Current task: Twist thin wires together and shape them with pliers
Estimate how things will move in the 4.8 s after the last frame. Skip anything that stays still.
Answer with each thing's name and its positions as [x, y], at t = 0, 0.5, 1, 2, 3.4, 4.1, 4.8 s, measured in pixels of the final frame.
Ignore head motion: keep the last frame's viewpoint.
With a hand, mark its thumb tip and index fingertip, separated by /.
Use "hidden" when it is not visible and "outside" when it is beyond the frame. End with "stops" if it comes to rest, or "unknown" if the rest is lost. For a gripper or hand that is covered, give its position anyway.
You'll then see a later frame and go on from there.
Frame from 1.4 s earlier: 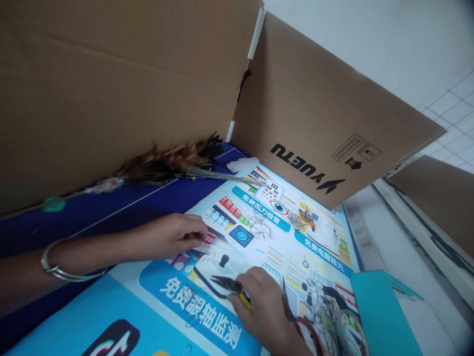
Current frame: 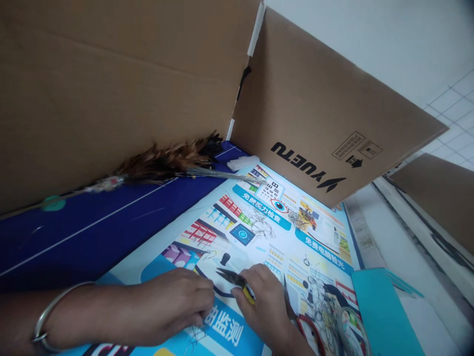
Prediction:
yellow-handled pliers: [241, 282] [241, 282] [242, 282] [242, 277] [248, 273] [248, 277] [252, 274]
thin bent wire: [199, 326] [200, 329] [201, 326] [213, 285] [231, 254] [227, 264] [232, 262]
left hand: [198, 316]/[201, 322] [204, 315]/[204, 325] [204, 314]/[208, 326] [212, 295]/[208, 293] [234, 251]/[230, 246] [237, 260]/[231, 254] [237, 253]/[228, 264]
right hand: [238, 287]/[239, 280] [238, 287]/[238, 278] [239, 287]/[239, 277] [238, 285]/[240, 274] [248, 277]/[249, 269] [247, 281]/[251, 269] [251, 279]/[256, 266]

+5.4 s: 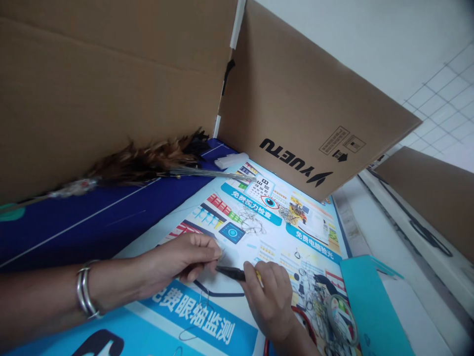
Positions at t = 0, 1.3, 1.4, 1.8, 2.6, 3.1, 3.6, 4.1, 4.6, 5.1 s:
yellow-handled pliers: [239, 275] [233, 282] [233, 283] [229, 292] [235, 277] [235, 278] [231, 278] [230, 280] [229, 282] [228, 286]
thin bent wire: [218, 263] [216, 266] [215, 267] [211, 283] [217, 258] [218, 259] [217, 263] stops
left hand: [226, 248]/[215, 265] [224, 257]/[212, 267] [222, 260]/[210, 268] [213, 275]/[203, 285] [220, 256]/[209, 264] [225, 256]/[210, 261] [226, 257]/[212, 263] [224, 260]/[210, 266] [226, 261]/[210, 265] [220, 263]/[208, 269]
right hand: [247, 276]/[244, 265] [232, 285]/[237, 283] [230, 288]/[234, 287] [226, 307]/[239, 311] [232, 283]/[234, 276] [236, 280]/[238, 268] [242, 282]/[238, 267] [240, 283]/[236, 268] [236, 282]/[236, 272] [227, 289]/[229, 284]

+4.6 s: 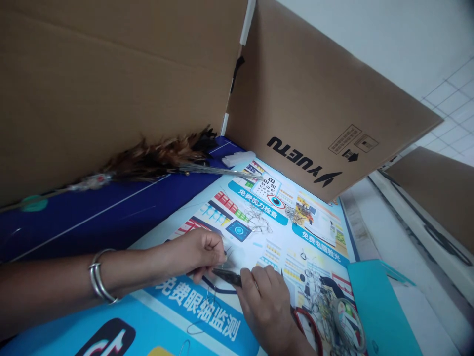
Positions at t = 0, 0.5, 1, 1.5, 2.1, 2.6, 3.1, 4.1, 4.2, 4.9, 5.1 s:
yellow-handled pliers: [235, 280] [234, 283] [232, 287] [229, 300] [227, 311] [228, 300] [224, 302] [253, 268] [254, 267] stops
thin bent wire: [223, 262] [223, 263] [221, 268] [211, 290] [206, 308] [209, 287] hidden hidden hidden hidden hidden
left hand: [233, 259]/[217, 262] [226, 261]/[215, 266] [221, 263]/[212, 275] [211, 279]/[198, 298] [196, 303]/[199, 316] [199, 285]/[201, 297] unknown
right hand: [242, 280]/[242, 270] [233, 287]/[235, 282] [230, 294]/[234, 297] [223, 315]/[231, 316] [218, 326]/[225, 324] [218, 315]/[223, 305] [216, 314]/[222, 302] [243, 275]/[241, 271] [246, 272]/[243, 269] stops

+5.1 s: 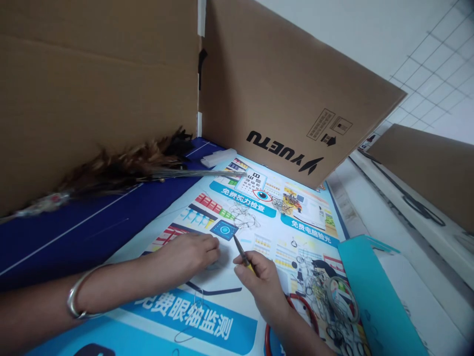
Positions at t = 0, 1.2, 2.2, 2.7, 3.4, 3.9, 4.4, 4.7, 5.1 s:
yellow-handled pliers: [245, 259] [243, 264] [247, 259] [238, 264] [237, 268] [246, 262] [241, 264] stops
thin bent wire: hidden hidden [218, 245] [227, 270] [228, 278] [220, 255] stops
right hand: [235, 267]/[234, 264] [233, 271]/[232, 266] [238, 267]/[237, 263] [226, 276]/[229, 276] [226, 278]/[231, 282] [244, 266]/[243, 259] [251, 263]/[248, 254] stops

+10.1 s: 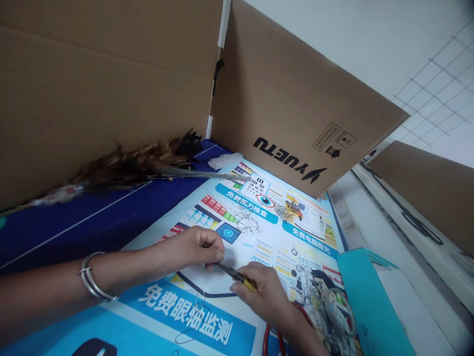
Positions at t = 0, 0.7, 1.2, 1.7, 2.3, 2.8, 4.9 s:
thin bent wire: [218, 260] [216, 258] [215, 262] [215, 263] [217, 261] [219, 260] [207, 240]
left hand: [227, 254]/[220, 260] [225, 246]/[217, 252] [225, 252]/[218, 257] [225, 256]/[218, 260] [226, 253]/[218, 256] [223, 252]/[215, 264] [188, 237]/[186, 245]
right hand: [232, 284]/[236, 290] [239, 274]/[242, 262] [245, 274]/[241, 261] [244, 274]/[241, 263] [236, 276]/[239, 267] [232, 279]/[236, 282] [235, 277]/[236, 272]

